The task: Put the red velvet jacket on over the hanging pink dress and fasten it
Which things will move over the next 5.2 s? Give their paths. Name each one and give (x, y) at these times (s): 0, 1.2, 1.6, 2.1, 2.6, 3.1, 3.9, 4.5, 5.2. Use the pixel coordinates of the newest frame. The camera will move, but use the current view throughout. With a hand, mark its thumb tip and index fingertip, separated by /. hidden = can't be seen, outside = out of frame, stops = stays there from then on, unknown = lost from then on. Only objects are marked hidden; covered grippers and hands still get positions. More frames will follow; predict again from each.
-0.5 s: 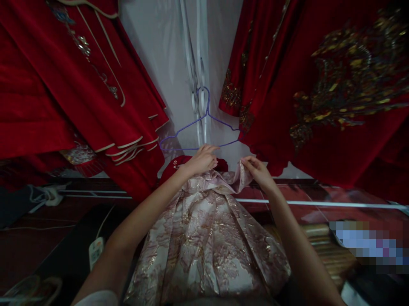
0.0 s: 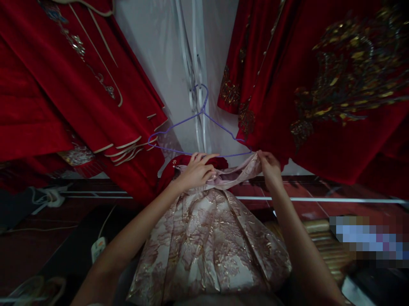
red velvet jacket: (181, 162) (181, 162) (181, 162) (181, 162) (181, 162) (181, 162) (181, 162) (197, 160) (175, 165)
pink brocade dress: (206, 236) (205, 232) (202, 231) (201, 232) (199, 231) (199, 230) (195, 232) (192, 227) (192, 227)
left hand: (214, 173)/(213, 175) (200, 154)/(200, 156) (157, 145)/(161, 147) (159, 144)/(162, 147) (156, 141)/(159, 143) (159, 142)/(160, 144) (172, 131)/(174, 134) (171, 168)/(171, 163) (189, 128)/(191, 131)
right hand: (259, 152)/(258, 155) (236, 133)/(235, 136) (236, 131)/(238, 135) (240, 129)/(244, 131) (237, 128)/(244, 127) (237, 127)/(244, 127) (240, 128)/(248, 137) (237, 121)/(239, 133) (242, 121)/(242, 129)

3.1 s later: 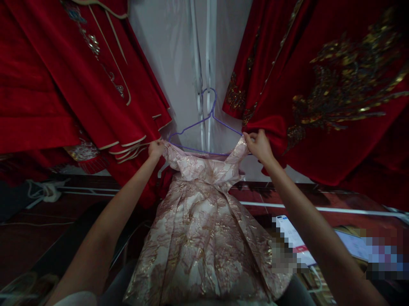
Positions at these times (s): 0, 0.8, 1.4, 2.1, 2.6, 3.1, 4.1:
red velvet jacket: (210, 157) (210, 157) (199, 162) (180, 164) (179, 154) (176, 149) (209, 144)
left hand: (164, 142)/(164, 144) (178, 132)/(179, 135) (174, 169)/(173, 164) (196, 130)/(197, 133) (190, 131)/(191, 134) (183, 127)/(184, 130) (187, 134)/(189, 135)
right hand: (242, 132)/(249, 132) (245, 133)/(252, 142) (243, 126)/(244, 138) (248, 126)/(247, 134) (219, 152)/(220, 154) unknown

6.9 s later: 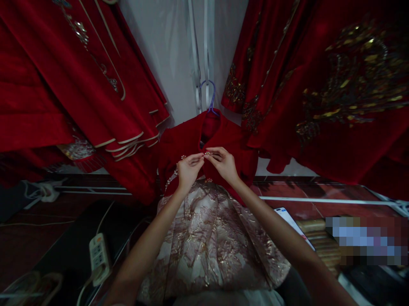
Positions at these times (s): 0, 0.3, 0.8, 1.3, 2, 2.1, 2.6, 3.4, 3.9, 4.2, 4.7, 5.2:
left hand: (204, 159)/(203, 154) (206, 159)/(205, 155) (200, 159)/(205, 159) (195, 166)/(191, 164) (187, 165)/(184, 161) (188, 165)/(184, 160) (189, 162)/(187, 159) (185, 181)/(181, 174) (185, 174)/(183, 170) (185, 174)/(184, 172) (181, 180)/(180, 178) (182, 180)/(181, 177)
right hand: (207, 156)/(207, 150) (207, 157)/(207, 150) (213, 169)/(219, 161) (214, 163)/(219, 159) (195, 165)/(195, 159) (195, 163)/(194, 157) (192, 160)/(191, 156) (210, 181)/(208, 177) (202, 187)/(204, 182) (203, 189)/(205, 185) (194, 182)/(194, 178) (188, 176)/(188, 175)

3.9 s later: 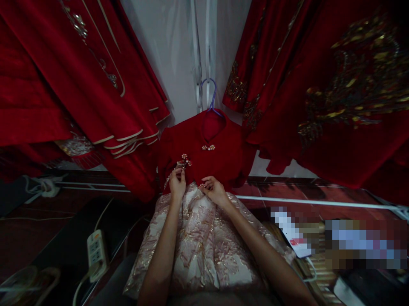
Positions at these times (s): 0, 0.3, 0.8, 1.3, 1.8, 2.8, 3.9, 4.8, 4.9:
left hand: (183, 173)/(182, 169) (184, 173)/(182, 171) (179, 179)/(178, 177) (180, 179)/(180, 176) (182, 180)/(181, 176) (184, 180)/(183, 176) (187, 179)/(183, 178) (187, 165)/(188, 163) (187, 163)/(189, 161)
right hand: (200, 187)/(202, 181) (201, 189)/(203, 185) (192, 181)/(192, 177) (186, 175)/(186, 174) (186, 176)/(186, 175) (187, 175)/(187, 174) (190, 180)/(189, 175) (207, 190)/(203, 189) (209, 189)/(206, 187)

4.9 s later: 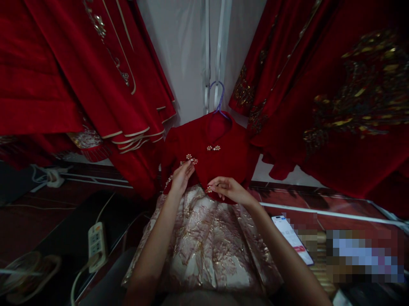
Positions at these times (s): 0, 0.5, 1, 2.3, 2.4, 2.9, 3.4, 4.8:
red velvet jacket: (211, 158) (211, 157) (214, 155) (216, 136) (214, 135) (217, 137) (177, 160) (177, 160)
pink brocade dress: (203, 240) (203, 240) (203, 240) (203, 240) (203, 240) (203, 240) (207, 224) (204, 233)
left hand: (192, 162)/(193, 161) (195, 159)/(197, 160) (216, 150)/(216, 149) (182, 131)/(182, 120) (177, 127)/(178, 122) (168, 125)/(171, 123) (171, 130)/(176, 138) (220, 159)/(219, 158)
right hand: (212, 188)/(209, 187) (210, 190)/(206, 188) (229, 195)/(224, 194) (223, 141)/(240, 137) (230, 139)/(244, 135) (250, 129)/(251, 137) (248, 130)/(250, 146) (252, 162)/(248, 158)

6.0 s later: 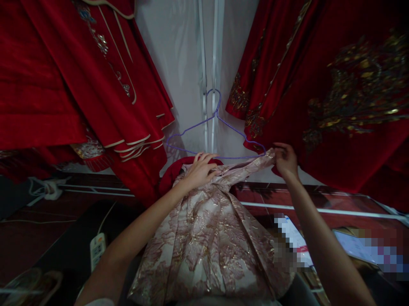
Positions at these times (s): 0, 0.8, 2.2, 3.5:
left hand: (219, 173)/(218, 172) (220, 174)/(218, 173) (169, 143)/(170, 145) unknown
right hand: (276, 150)/(275, 145) (274, 143)/(271, 138) (250, 130)/(255, 123) (250, 130)/(253, 125)

